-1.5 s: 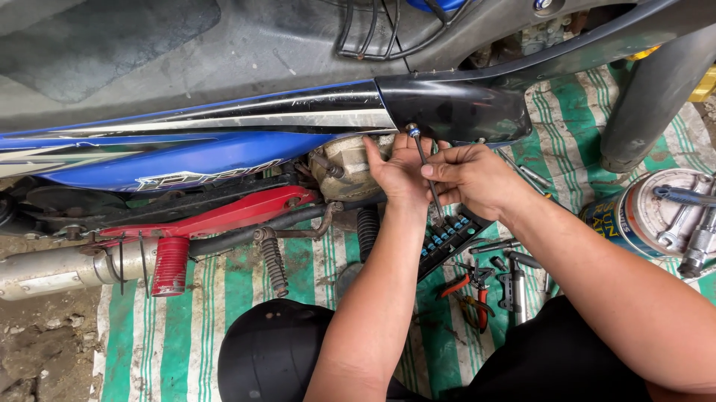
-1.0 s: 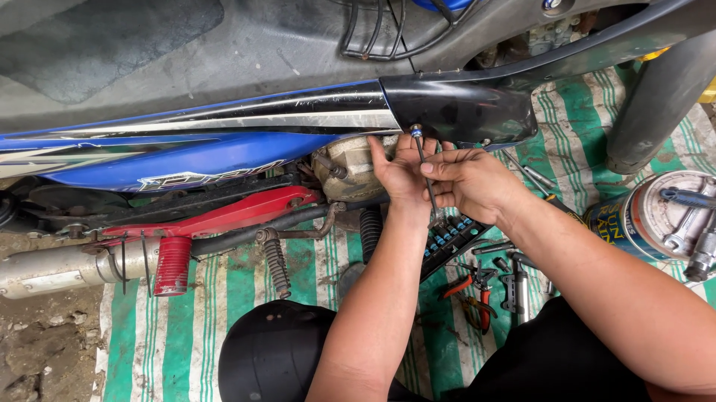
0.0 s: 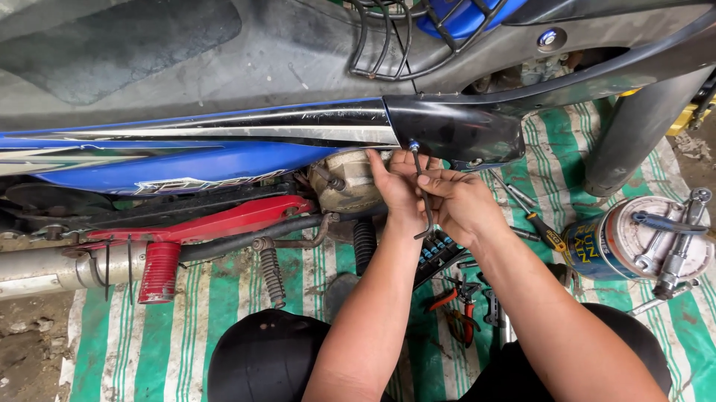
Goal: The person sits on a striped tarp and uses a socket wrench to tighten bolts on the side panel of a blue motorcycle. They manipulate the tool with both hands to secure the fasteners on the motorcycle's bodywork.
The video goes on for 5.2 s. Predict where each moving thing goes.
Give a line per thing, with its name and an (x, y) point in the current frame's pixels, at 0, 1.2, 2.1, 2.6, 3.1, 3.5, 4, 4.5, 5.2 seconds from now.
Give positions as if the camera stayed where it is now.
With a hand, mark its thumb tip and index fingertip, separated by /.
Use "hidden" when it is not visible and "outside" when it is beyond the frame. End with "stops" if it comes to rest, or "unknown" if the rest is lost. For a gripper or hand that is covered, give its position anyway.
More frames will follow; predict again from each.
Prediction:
right hand: (421, 177)/(415, 180) (418, 172)/(415, 181) (417, 169)/(415, 179) (418, 169)/(416, 180) (417, 169)/(415, 179) (415, 166)/(412, 174) (418, 168)/(414, 173) (417, 169)/(414, 171) (417, 162)/(412, 164)

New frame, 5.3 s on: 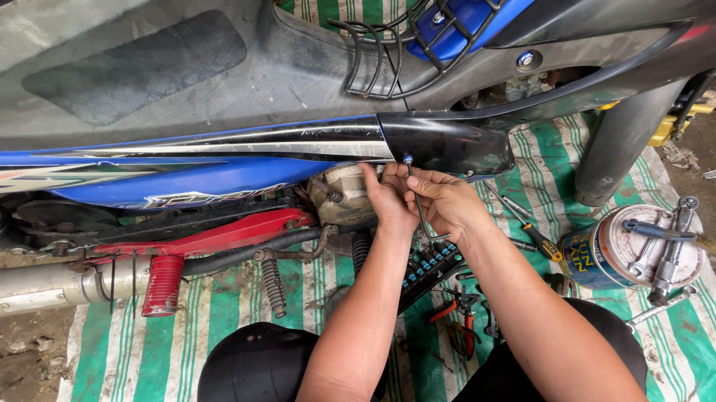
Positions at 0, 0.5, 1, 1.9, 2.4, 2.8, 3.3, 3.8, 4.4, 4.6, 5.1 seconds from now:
left hand: (358, 160)/(404, 170) (359, 163)/(402, 173) (359, 167)/(400, 172) (357, 165)/(395, 171) (360, 166)/(399, 168) (361, 167)/(395, 172) (360, 166)/(397, 173) (359, 167)/(399, 170) (359, 167)/(398, 165) (361, 165)/(397, 171) (391, 154)/(400, 177)

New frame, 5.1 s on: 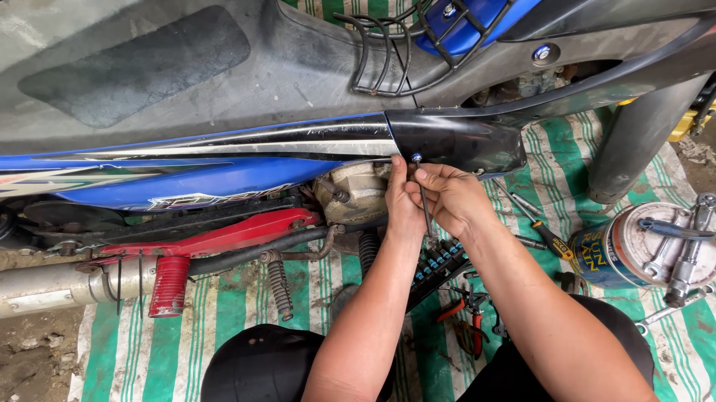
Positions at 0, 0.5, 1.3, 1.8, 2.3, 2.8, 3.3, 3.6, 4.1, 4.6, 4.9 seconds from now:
left hand: (399, 151)/(409, 175) (412, 161)/(410, 169) (414, 155)/(406, 168) (405, 159)/(403, 173) (412, 165)/(404, 165) (414, 164)/(406, 165) (413, 161)/(405, 167) (413, 159)/(405, 165) (415, 157)/(409, 163) stops
right hand: (418, 170)/(416, 169) (414, 172)/(411, 170) (444, 240)/(452, 219) (431, 236)/(429, 217) (427, 231)/(425, 239) (429, 237)/(439, 258) (425, 226)/(414, 250) (430, 223)/(413, 241) (413, 242)/(433, 236) (413, 237)/(442, 242) (432, 220)/(414, 240)

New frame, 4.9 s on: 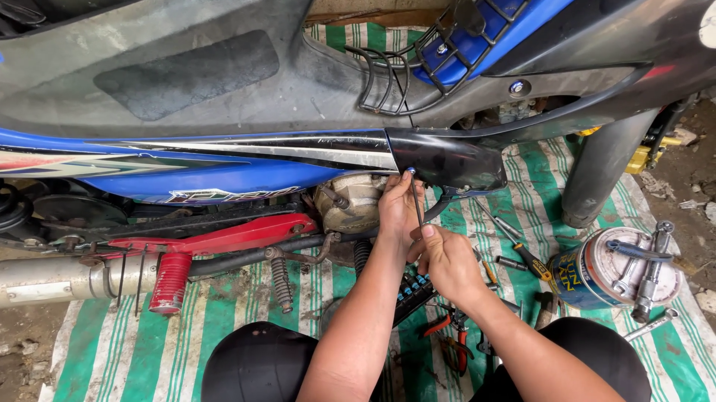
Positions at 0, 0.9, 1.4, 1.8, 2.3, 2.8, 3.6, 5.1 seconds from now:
black L-shaped hex key: (416, 205) (416, 206) (416, 208) (469, 243) (646, 242) (693, 309) (647, 291) hidden
left hand: (408, 172)/(403, 174) (407, 170)/(404, 174) (407, 170)/(404, 177) (426, 191)/(404, 181) (493, 276)/(484, 267) (456, 308)/(461, 304) (424, 325)/(426, 320) (483, 305)/(468, 291)
right hand: (425, 224)/(407, 243) (434, 230)/(417, 233) (436, 227)/(423, 244) (495, 247)/(499, 276) (661, 207)/(658, 215) (697, 295)/(699, 285) (627, 269)/(618, 251) (569, 265)/(567, 260)

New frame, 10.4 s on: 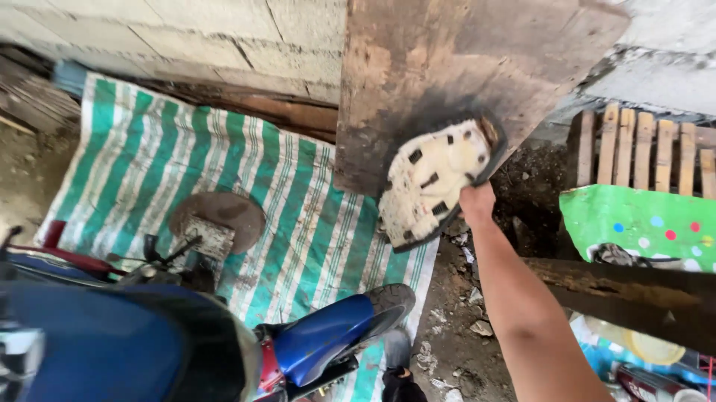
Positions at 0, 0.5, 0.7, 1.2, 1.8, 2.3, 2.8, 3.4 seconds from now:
black motorcycle seat with cream underside: (439, 181) outside outside outside outside outside outside outside
right hand: (464, 185)/(470, 180) outside outside outside outside outside outside outside

